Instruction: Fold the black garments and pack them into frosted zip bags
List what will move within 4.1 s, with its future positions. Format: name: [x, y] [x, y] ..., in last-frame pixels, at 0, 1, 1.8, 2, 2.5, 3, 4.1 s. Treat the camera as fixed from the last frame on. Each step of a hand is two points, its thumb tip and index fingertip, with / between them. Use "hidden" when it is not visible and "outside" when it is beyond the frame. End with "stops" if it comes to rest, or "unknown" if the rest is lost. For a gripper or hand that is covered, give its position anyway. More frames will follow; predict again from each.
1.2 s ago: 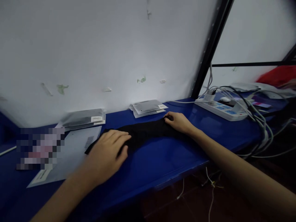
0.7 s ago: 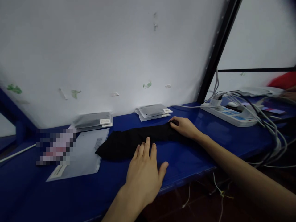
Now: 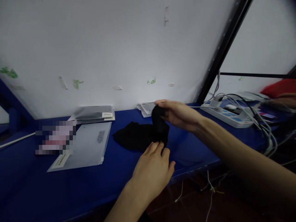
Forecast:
black garment: [144, 133] [158, 138] [164, 142] [164, 141] [142, 141] [140, 146] [163, 152]
frosted zip bag: [86, 146] [86, 146] [127, 121] [126, 123] [121, 123] [123, 118] [117, 126]
left hand: [173, 162]/[168, 151] [135, 149]/[137, 137] [129, 131]/[128, 132] [129, 132]/[129, 133] [126, 134]/[131, 132] [128, 124]/[129, 126] [128, 134]/[129, 134]
right hand: [158, 106]/[155, 105] [156, 124]/[153, 120] [162, 125]/[154, 124] [162, 122]/[155, 121] [140, 125]/[133, 121] [133, 140]/[132, 140] [151, 134]/[145, 130]

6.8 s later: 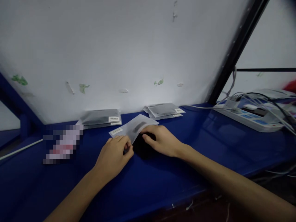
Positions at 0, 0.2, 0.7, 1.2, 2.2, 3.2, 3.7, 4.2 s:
black garment: [146, 147] [146, 148] [149, 132] [147, 130] [149, 138] [155, 133] hidden hidden
frosted zip bag: [133, 128] [134, 128] [132, 129] [131, 128] [136, 132] [138, 132] [135, 130] [139, 138]
left hand: [129, 147]/[129, 150] [126, 146]/[127, 148] [133, 148]/[133, 150] [127, 146]/[130, 145] [134, 147]/[135, 138] [135, 146]/[137, 147] [133, 142]/[136, 145] [142, 153]/[143, 155]
right hand: [143, 138]/[137, 139] [144, 159]/[136, 147] [136, 145]/[135, 143] [137, 148]/[135, 152] [160, 129]/[156, 129] [152, 137]/[149, 129] [146, 139]/[146, 139] [160, 128]/[158, 128]

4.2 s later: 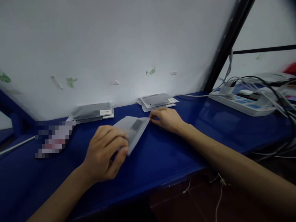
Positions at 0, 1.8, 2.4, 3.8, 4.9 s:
frosted zip bag: [131, 130] [90, 108] stops
frosted zip bag: [158, 100] [158, 100] [158, 100] [140, 111] [135, 146]
right hand: [151, 120]/[150, 119] [147, 122]/[146, 120] [148, 124]/[147, 121] [149, 121]/[148, 120] [132, 119]/[136, 123]

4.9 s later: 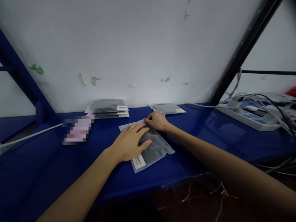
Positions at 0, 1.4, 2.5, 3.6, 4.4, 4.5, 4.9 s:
frosted zip bag: [147, 145] [148, 146] [151, 147] [143, 139] [117, 138] [117, 138] [113, 136]
black garment: [150, 148] [151, 149] [155, 149] [174, 125] [157, 131] [156, 132] [155, 133]
left hand: [151, 141]/[150, 129] [153, 140]/[148, 128] [154, 141]/[151, 128] [145, 133]/[138, 135] [138, 129]/[135, 132] [139, 129]/[137, 132] [147, 132]/[147, 134]
right hand: [146, 119]/[148, 124] [172, 138]/[170, 131] [157, 134]/[162, 138] [181, 118]/[182, 117] [151, 136]/[158, 132] [152, 136]/[157, 133] [154, 128]/[158, 131]

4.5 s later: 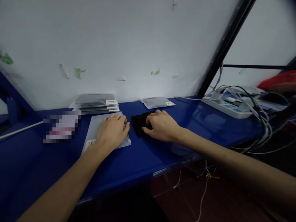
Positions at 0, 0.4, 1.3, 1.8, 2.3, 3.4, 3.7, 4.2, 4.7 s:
frosted zip bag: [105, 133] [99, 130] stops
black garment: [146, 125] [144, 126] [152, 124] [153, 123] [152, 122] [151, 121] [163, 119] [159, 131] [155, 131]
left hand: [129, 123]/[127, 126] [136, 125]/[136, 127] [131, 124]/[129, 128] [130, 124]/[128, 128] [129, 124]/[128, 127] [125, 115]/[125, 114] [132, 134]/[132, 133] [133, 156]/[131, 147] [131, 157]/[130, 144]
right hand: [142, 129]/[147, 126] [144, 121]/[148, 124] [180, 116]/[178, 115] [182, 116]/[179, 115] [181, 116]/[177, 114] [176, 107]/[173, 106] [200, 115]/[198, 113] [200, 141]/[190, 129] [198, 141]/[190, 127]

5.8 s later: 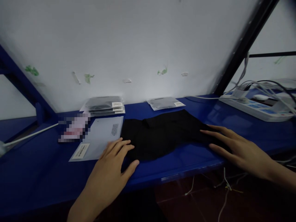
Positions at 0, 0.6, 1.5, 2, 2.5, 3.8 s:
black garment: [162, 135] [162, 134] [160, 129] [162, 135] stops
left hand: [136, 159]/[135, 147] [135, 147]/[133, 146] [144, 108]/[142, 104] [147, 121]/[144, 117] stops
right hand: [210, 146]/[201, 131] [213, 134]/[205, 123] [183, 95]/[180, 96] [174, 114]/[172, 110] stops

